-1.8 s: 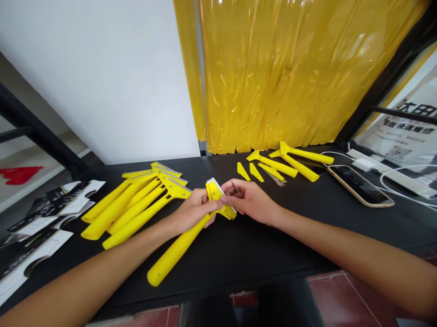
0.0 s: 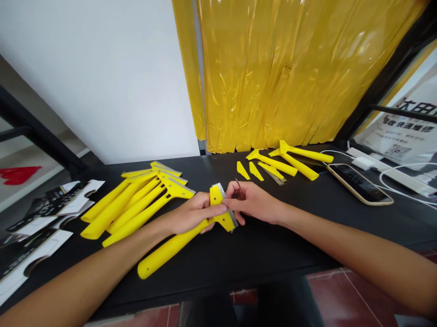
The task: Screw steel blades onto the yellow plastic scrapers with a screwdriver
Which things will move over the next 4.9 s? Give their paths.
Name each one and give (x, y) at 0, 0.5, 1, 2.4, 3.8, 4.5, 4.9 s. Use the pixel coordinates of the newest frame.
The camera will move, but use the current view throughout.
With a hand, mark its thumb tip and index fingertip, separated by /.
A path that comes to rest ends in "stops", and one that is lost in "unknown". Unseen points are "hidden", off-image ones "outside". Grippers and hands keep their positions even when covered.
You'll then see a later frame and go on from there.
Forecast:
yellow plastic scraper: (186, 235) (186, 235) (188, 233) (190, 223) (212, 193) (197, 187) (189, 202)
small red-handled screwdriver: (240, 191) (241, 186) (241, 186) hidden (249, 180) hidden hidden
left hand: (228, 209)/(227, 219) (228, 210)/(230, 221) (227, 209)/(226, 215) (220, 188)/(215, 198) (211, 189)/(212, 176) (210, 186)/(210, 183) (209, 174)/(198, 174)
right hand: (221, 205)/(229, 203) (223, 206)/(229, 206) (221, 206)/(225, 206) (230, 194)/(222, 193) (228, 191)/(233, 193) (240, 167)/(239, 172) (233, 184)/(229, 181)

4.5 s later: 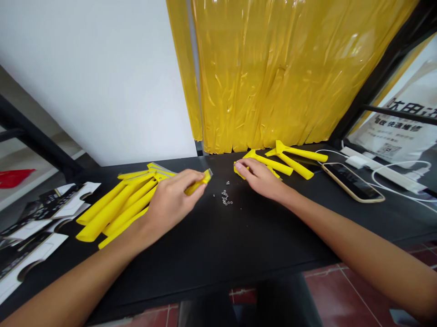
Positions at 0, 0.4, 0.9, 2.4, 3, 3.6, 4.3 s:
yellow plastic scraper: (193, 188) (186, 203) (189, 204) (198, 224) (200, 227) (202, 231) (200, 227)
small red-handled screwdriver: hidden hidden hidden (245, 184) (242, 193) (241, 190) (251, 171)
left hand: (207, 187)/(207, 184) (206, 175)/(195, 176) (208, 178)/(200, 179) (223, 194)/(222, 196) (227, 198)/(226, 199) (229, 203)/(225, 204) (225, 197)/(225, 199)
right hand: (236, 168)/(236, 173) (230, 185)/(226, 182) (230, 188)/(232, 187) (226, 190)/(223, 186) (228, 192)/(220, 194) (226, 200)/(221, 192) (236, 175)/(230, 172)

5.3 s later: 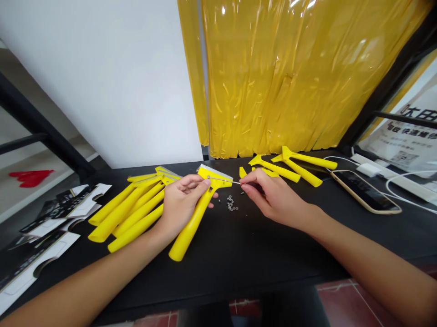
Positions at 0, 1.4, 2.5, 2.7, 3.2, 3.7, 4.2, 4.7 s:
yellow plastic scraper: (197, 213) (191, 207) (192, 190) stops
small red-handled screwdriver: (242, 183) (237, 182) stops
left hand: (213, 182)/(209, 184) (204, 180)/(202, 177) (202, 182)/(202, 174) (202, 182)/(202, 174) (200, 181)/(201, 172) (201, 181)/(199, 171) (200, 183)/(203, 174) (203, 184)/(205, 172)
right hand: (245, 190)/(243, 187) (239, 188)/(239, 185) (240, 184)/(239, 192) (237, 185)/(237, 192) (235, 188)/(235, 190) (236, 188)/(235, 194) (236, 187)/(238, 193) (238, 190)/(237, 192)

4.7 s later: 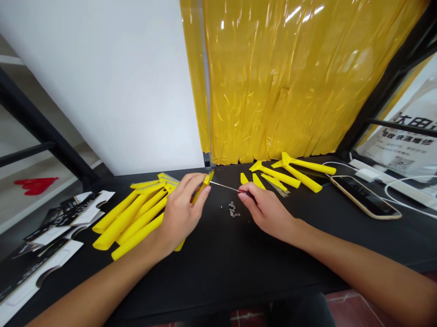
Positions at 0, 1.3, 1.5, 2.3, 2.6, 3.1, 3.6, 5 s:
yellow plastic scraper: (196, 198) (198, 199) (193, 204) (194, 206) (195, 208) (208, 242) (206, 244) (202, 255)
small red-handled screwdriver: (238, 191) (239, 191) (242, 179) (241, 211) (251, 182) (244, 202) (243, 202) (233, 203)
left hand: (206, 191)/(209, 179) (212, 192)/(210, 178) (210, 188)/(205, 179) (213, 189)/(202, 186) (209, 184)/(212, 190) (235, 210)/(237, 233) (235, 214)/(233, 236) (239, 223)/(233, 236)
right hand: (241, 197)/(240, 199) (242, 187)/(243, 200) (246, 184)/(245, 191) (239, 216)/(237, 216) (242, 191)/(242, 191) (240, 203)/(235, 201) (236, 208)/(234, 209) (228, 212)/(238, 221)

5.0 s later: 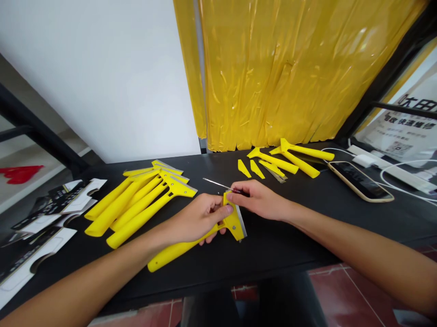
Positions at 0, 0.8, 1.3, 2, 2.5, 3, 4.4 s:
yellow plastic scraper: (198, 239) (196, 206) (182, 201) (195, 221) (195, 230) (189, 209) (189, 215)
small red-handled screwdriver: (229, 188) (236, 170) (245, 181) (237, 191) (235, 192) (246, 168) (242, 174)
left hand: (235, 208)/(229, 220) (213, 204)/(227, 188) (208, 175)/(204, 184) (227, 192)/(221, 203) (227, 196)/(221, 208) (212, 177)/(209, 187) (213, 179)/(208, 190)
right hand: (224, 197)/(235, 205) (236, 175)/(242, 185) (243, 186)/(241, 186) (234, 193)/(232, 191) (232, 195)/(231, 193) (243, 170)/(240, 167) (241, 174)/(243, 172)

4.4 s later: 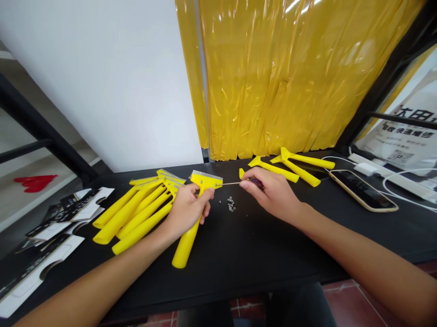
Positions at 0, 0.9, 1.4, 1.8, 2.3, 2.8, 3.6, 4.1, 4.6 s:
yellow plastic scraper: (192, 223) (182, 218) (189, 208) (191, 196) (195, 197) (193, 194) (205, 173) (208, 180) (209, 182)
small red-handled screwdriver: (242, 183) (235, 185) (234, 190) (234, 186) (236, 185) (236, 183) (240, 179) (240, 178) (237, 182)
left hand: (215, 188)/(210, 198) (207, 187)/(196, 200) (205, 188)/(196, 200) (204, 185)/(206, 177) (198, 190)/(204, 172) (197, 189)/(206, 169) (213, 171)/(215, 165) (211, 179)/(213, 170) (210, 181)/(212, 171)
right hand: (241, 183)/(243, 181) (238, 187)/(240, 190) (237, 186)/(240, 198) (238, 183)/(239, 195) (238, 186)/(238, 190) (237, 186)/(237, 189) (242, 176)/(243, 193) (244, 175)/(244, 191) (239, 184)/(238, 193)

